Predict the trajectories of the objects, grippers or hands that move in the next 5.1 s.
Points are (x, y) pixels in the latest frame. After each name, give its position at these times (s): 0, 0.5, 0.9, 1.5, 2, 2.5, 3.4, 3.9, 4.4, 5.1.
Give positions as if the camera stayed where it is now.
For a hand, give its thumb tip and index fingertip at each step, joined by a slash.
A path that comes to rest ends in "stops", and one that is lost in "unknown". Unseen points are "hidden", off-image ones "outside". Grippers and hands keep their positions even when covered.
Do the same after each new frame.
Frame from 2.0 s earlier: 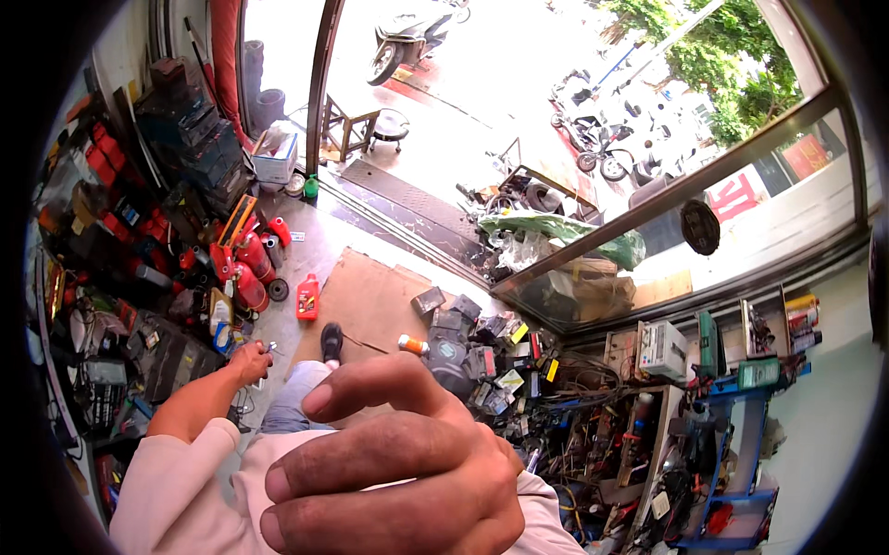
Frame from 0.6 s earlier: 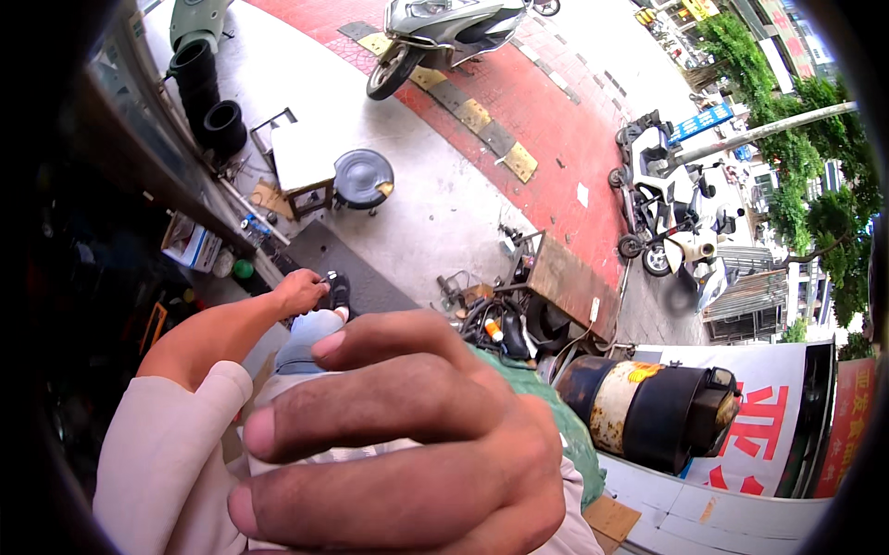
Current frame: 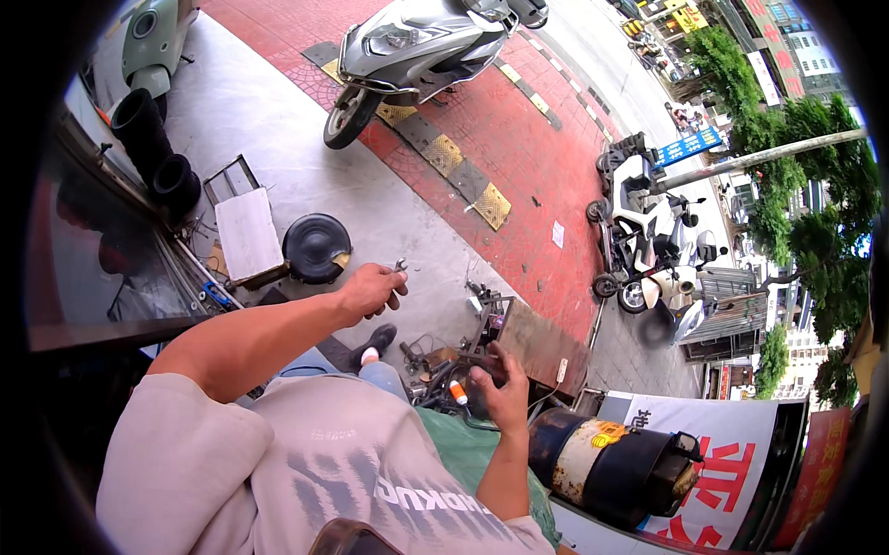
silver open-ended wrench: (392, 280) (476, 175) (484, 94) (472, 36) outside outside (509, 5) stops
left hand: (404, 277)/(402, 294) (483, 166)/(485, 182) (491, 93)/(486, 105) (480, 30)/(479, 44) outside/(472, 2) outside outside outside outside outside
right hand: (472, 371)/(492, 347) (520, 219)/(525, 210) (505, 134)/(507, 130) (508, 70)/(505, 66) (491, 2)/outside outside (508, 3)/(502, 6) stops

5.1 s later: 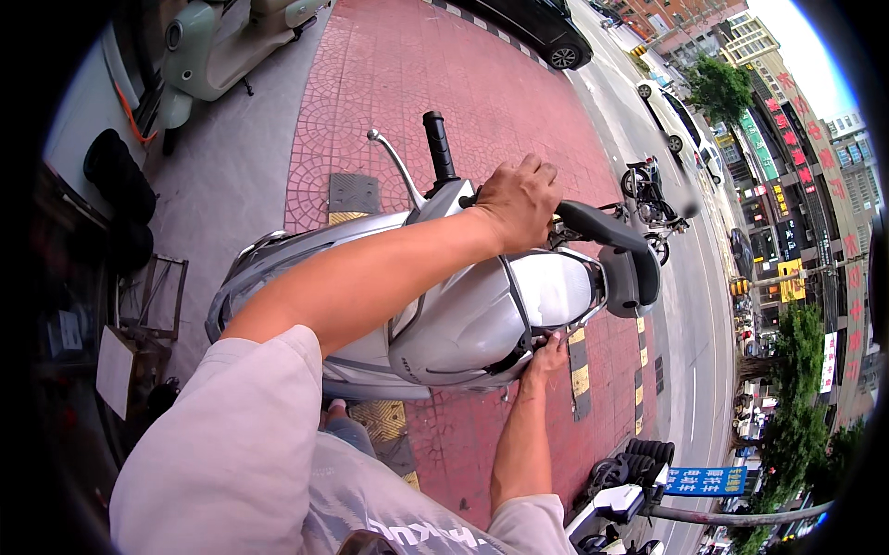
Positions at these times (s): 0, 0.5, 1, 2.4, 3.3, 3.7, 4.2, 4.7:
black scooter rear-view mirror: (597, 228) (556, 239) (597, 197) (554, 87) (597, 227) (602, 276) (593, 281) (535, 73)
left hand: (546, 216)/(544, 198) (517, 220)/(518, 203) (541, 202)/(530, 194) (548, 148)/(532, 169) (558, 221)/(564, 196) (560, 234)/(558, 227) (542, 238)/(536, 216) (534, 140)/(517, 162)

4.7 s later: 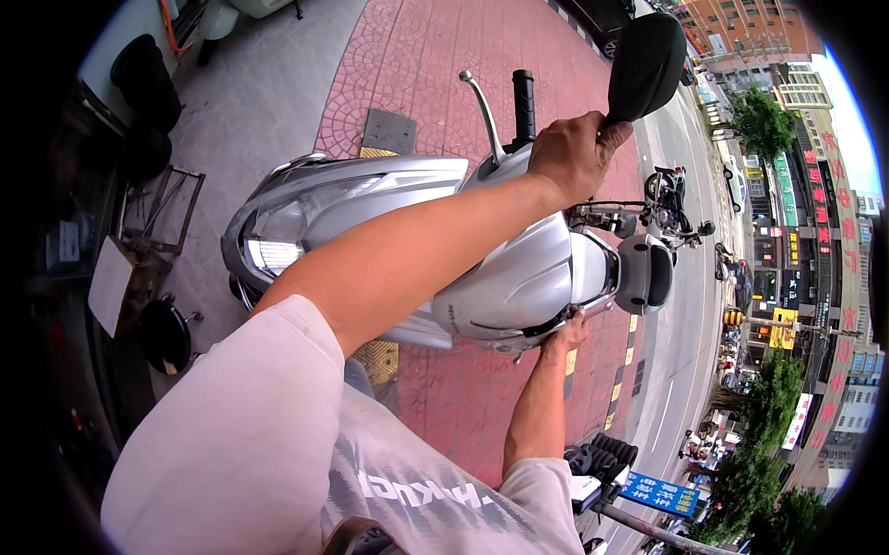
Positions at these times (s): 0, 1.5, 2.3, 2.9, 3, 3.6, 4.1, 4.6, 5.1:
black scooter rear-view mirror: (643, 69) (645, 108) (652, 251) (654, 252) (655, 165) (661, 193) (655, 249) (654, 241) (658, 108)
left hand: (631, 128)/(603, 142) (628, 166)/(603, 155) (609, 206)/(612, 196) (606, 203)/(616, 178) (617, 183)/(602, 162) (618, 179)/(608, 168) (617, 210)/(615, 195) (608, 199)/(614, 178) (634, 138)/(602, 137)

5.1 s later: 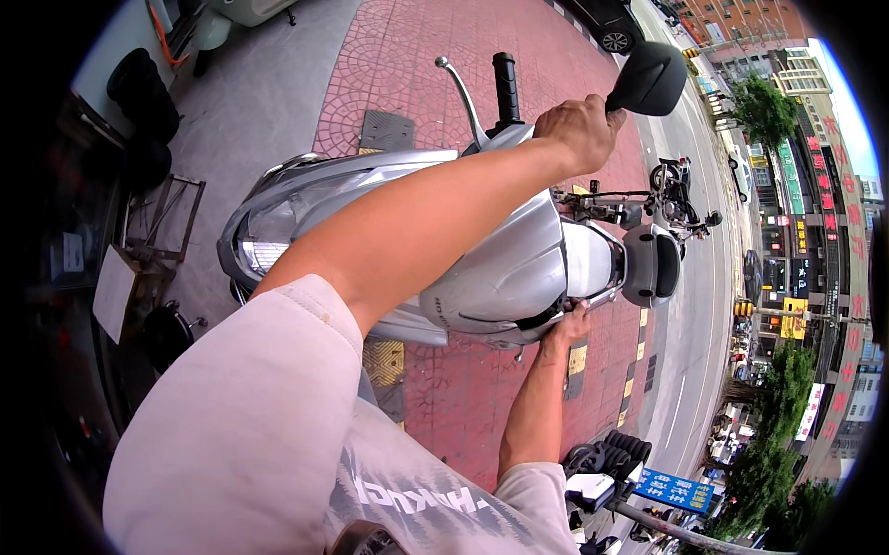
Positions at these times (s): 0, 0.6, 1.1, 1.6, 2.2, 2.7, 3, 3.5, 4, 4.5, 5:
silver open-ended wrench: (583, 309) (599, 295) (495, 203) (484, 199) (469, 195) (176, 301) (270, 285) (388, 254) (448, 281) (518, 274) (519, 263)
black scooter rear-view mirror: (646, 80) (658, 128) (658, 132) (663, 148) (598, 122) (610, 68) (609, 29) (653, 182) (642, 188) (602, 47) (663, 153)
left hand: (623, 114)/(591, 116) (648, 253)/(620, 213) (506, 158)/(516, 196) (501, 156)/(505, 204) (478, 156)/(489, 192) (129, 250)/(142, 195) (260, 242)/(265, 230) (423, 184)/(458, 200) (456, 239)/(464, 258) (541, 254)/(543, 283) (541, 251)/(550, 277)
right hand: (585, 303)/(575, 297) (626, 281)/(612, 276) (599, 145)/(586, 136) (585, 138)/(570, 127) (543, 128)/(558, 127) (543, 104)/(551, 118) (551, 77)/(538, 96) (592, 125)/(569, 112) (567, 121)/(556, 114) (541, 93)/(561, 119) (593, 105)/(572, 106)

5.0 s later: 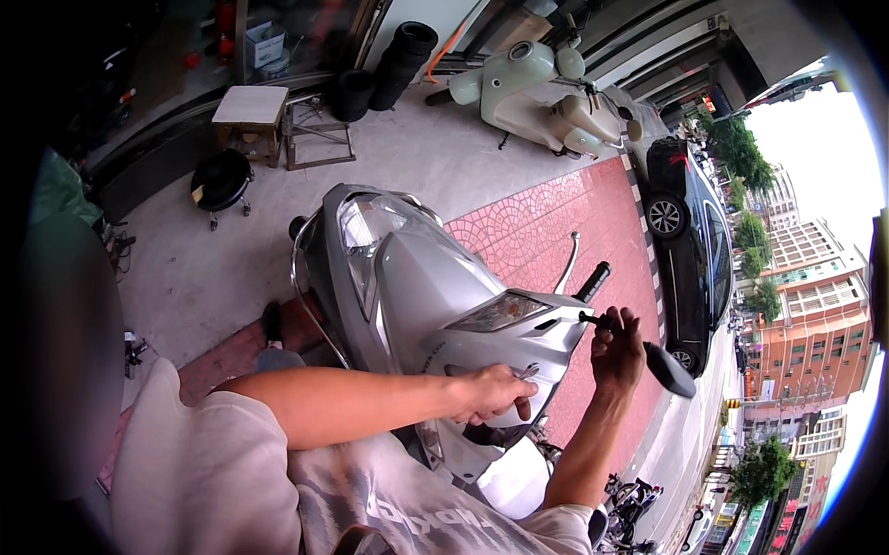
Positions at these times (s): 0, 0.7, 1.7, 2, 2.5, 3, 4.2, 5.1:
silver open-ended wrench: (511, 386) (499, 247) (527, 391) (520, 391) (530, 282) (369, 269) (347, 305) (410, 294)
black scooter rear-view mirror: (667, 369) (654, 317) (696, 410) (596, 475) (513, 536) (528, 533) (521, 500) (521, 499)
left hand: (535, 388)/(522, 416) (537, 203)/(546, 227) (542, 405)/(528, 416) (540, 398)/(526, 413) (561, 295)/(594, 266) (406, 257)/(388, 261) (387, 293)/(367, 316) (445, 297)/(444, 310)
right hand: (639, 322)/(626, 313) (610, 314)/(609, 318) (681, 350)/(653, 347) (545, 455)/(529, 460) (483, 504)/(469, 503) (505, 498)/(486, 490) (507, 461)/(497, 446) (506, 464)/(496, 451)

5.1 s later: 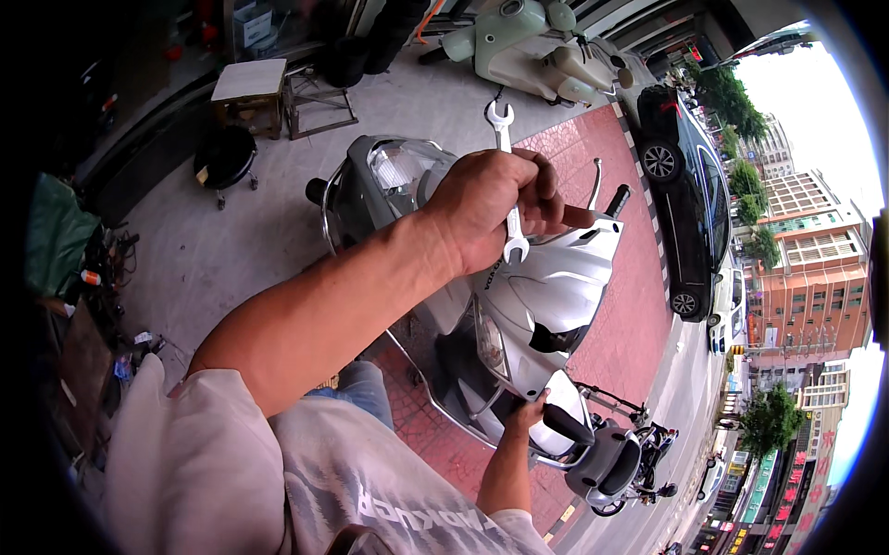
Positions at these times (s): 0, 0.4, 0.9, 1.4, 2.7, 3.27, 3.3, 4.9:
silver open-ended wrench: (507, 183) (508, 293) (596, 210) (628, 216) (271, 294) (276, 366) (273, 370) (457, 389)
black scooter rear-view mirror: (567, 425) (566, 424) (566, 426) (565, 427) (475, 481) (445, 334) (445, 331) (454, 360)
left hand: (536, 184)/(542, 190) (528, 304)/(538, 310) (643, 223)/(669, 230) (662, 211)/(659, 253) (279, 295)/(268, 298) (288, 366)/(279, 373) (286, 369)/(277, 377) (471, 391)/(466, 403)
right hand: (548, 390)/(536, 381) (549, 392)/(538, 381) (548, 390)/(538, 381) (550, 390)/(539, 379) (453, 470)/(450, 471) (430, 350)/(421, 357) (434, 343)/(425, 349) (529, 413)/(530, 407)

